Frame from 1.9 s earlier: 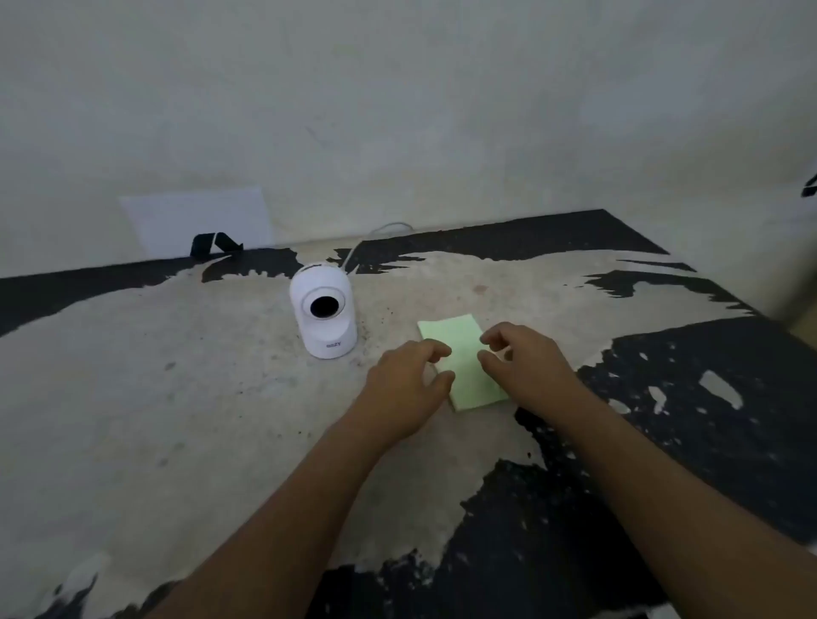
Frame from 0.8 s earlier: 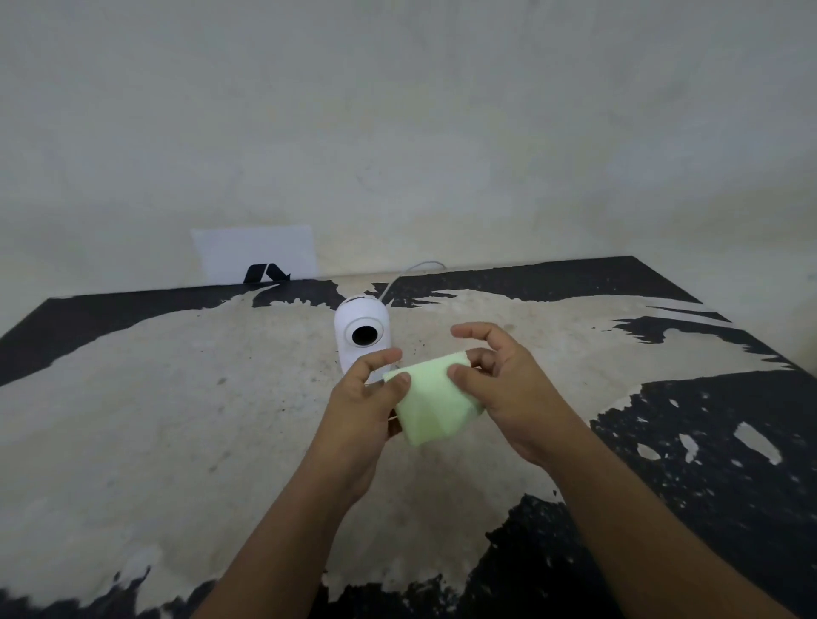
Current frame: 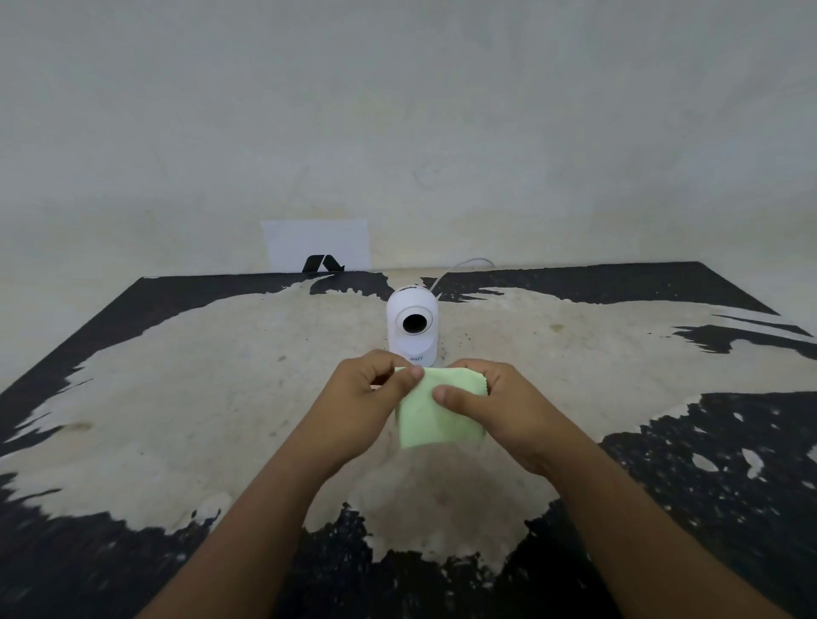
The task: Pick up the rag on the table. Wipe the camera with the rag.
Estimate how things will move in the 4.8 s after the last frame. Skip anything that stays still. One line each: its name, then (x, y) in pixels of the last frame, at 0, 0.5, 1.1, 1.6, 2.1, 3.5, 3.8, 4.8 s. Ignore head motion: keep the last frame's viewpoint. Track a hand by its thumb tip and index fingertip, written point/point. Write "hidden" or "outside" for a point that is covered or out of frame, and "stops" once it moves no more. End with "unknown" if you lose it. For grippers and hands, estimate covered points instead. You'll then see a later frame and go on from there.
light green rag: (439, 407) (452, 284) (429, 294) (412, 283) (403, 276) (418, 284) (385, 305) (422, 361)
left hand: (409, 363)/(419, 379) (433, 366)/(386, 318) (423, 353)/(390, 318) (424, 355)/(391, 320) (416, 353)/(390, 323) (413, 302)/(410, 280) (411, 331)/(394, 304) (412, 356)/(417, 374)
right hand: (435, 389)/(433, 385) (469, 283)/(458, 268) (428, 304)/(428, 283) (416, 293)/(411, 279) (384, 294)/(382, 291) (427, 295)/(411, 284) (430, 289)/(423, 279) (440, 305)/(441, 288)

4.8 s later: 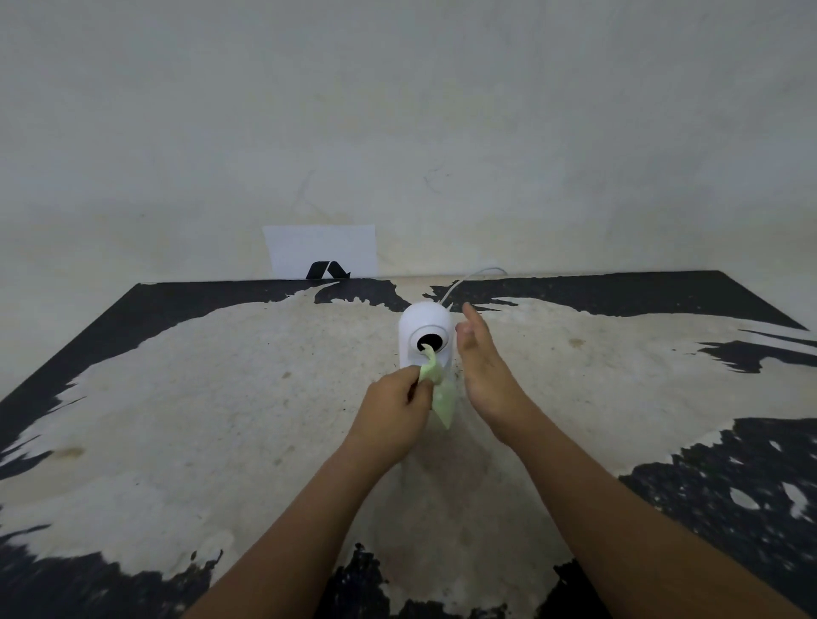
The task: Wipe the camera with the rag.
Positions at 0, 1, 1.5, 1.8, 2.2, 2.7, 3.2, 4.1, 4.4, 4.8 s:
light green rag: (438, 384) (496, 340) (447, 364) (431, 308) (453, 334) (443, 361) (445, 375) (438, 347) (420, 329) (423, 366)
left hand: (428, 379)/(433, 398) (404, 321)/(415, 329) (403, 322)/(411, 329) (404, 321)/(410, 328) (404, 321)/(410, 328) (404, 325)/(410, 331) (425, 362)/(405, 332) (436, 347)/(404, 305) (406, 333)/(405, 299) (419, 352)/(406, 303)
right hand: (459, 326)/(458, 304) (525, 319)/(511, 313) (471, 307)/(428, 328) (452, 294)/(431, 294) (465, 290)/(429, 306) (436, 357)/(439, 340) (441, 363)/(438, 356) (462, 306)/(426, 321) (466, 304)/(431, 317) (469, 302)/(432, 312)

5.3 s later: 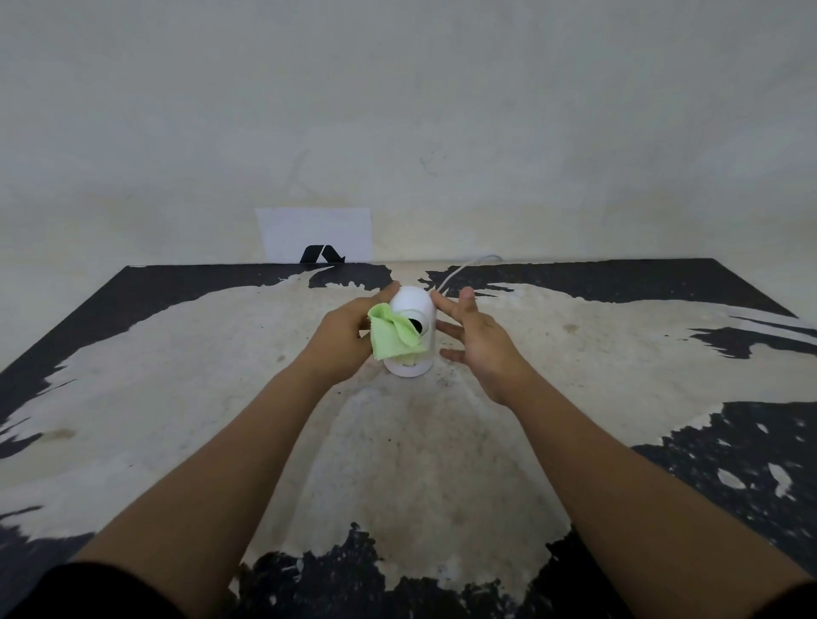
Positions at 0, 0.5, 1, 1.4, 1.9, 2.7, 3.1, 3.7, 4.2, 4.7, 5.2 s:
light green rag: (394, 332) (410, 324) (400, 337) (406, 362) (412, 359) (414, 354) (415, 374) (414, 379) (424, 371) (400, 372) (394, 348)
left hand: (386, 330)/(394, 285) (404, 323)/(404, 290) (406, 337)/(398, 286) (388, 293)/(402, 285) (376, 289)/(400, 285) (379, 293)/(399, 282) (383, 296)/(400, 284) (384, 296)/(399, 282) (412, 359)/(406, 326) (395, 375)/(384, 374) (393, 346)/(374, 351)
right hand: (466, 288)/(429, 294) (445, 320)/(430, 292) (405, 339)/(424, 285) (416, 351)/(429, 313) (422, 350)/(431, 322) (439, 342)/(430, 322) (431, 361)/(432, 332) (432, 360)/(434, 332) (439, 366)/(423, 367) (425, 303)/(413, 282) (427, 297)/(415, 283)

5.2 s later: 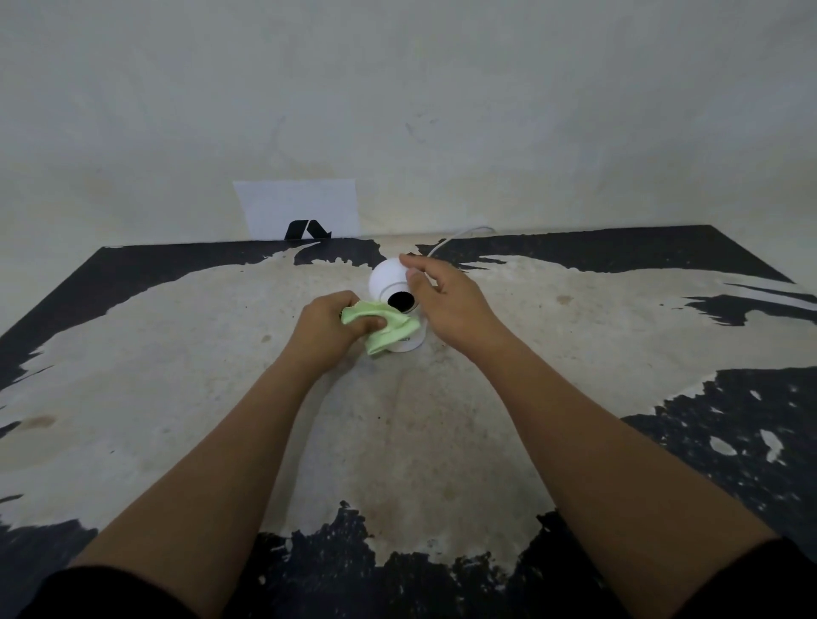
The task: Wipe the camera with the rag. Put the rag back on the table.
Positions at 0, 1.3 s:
light green rag: (382, 324) (483, 354)
left hand: (381, 322)/(361, 328) (445, 339)/(458, 346)
right hand: (414, 270)/(401, 256) (521, 353)/(508, 346)

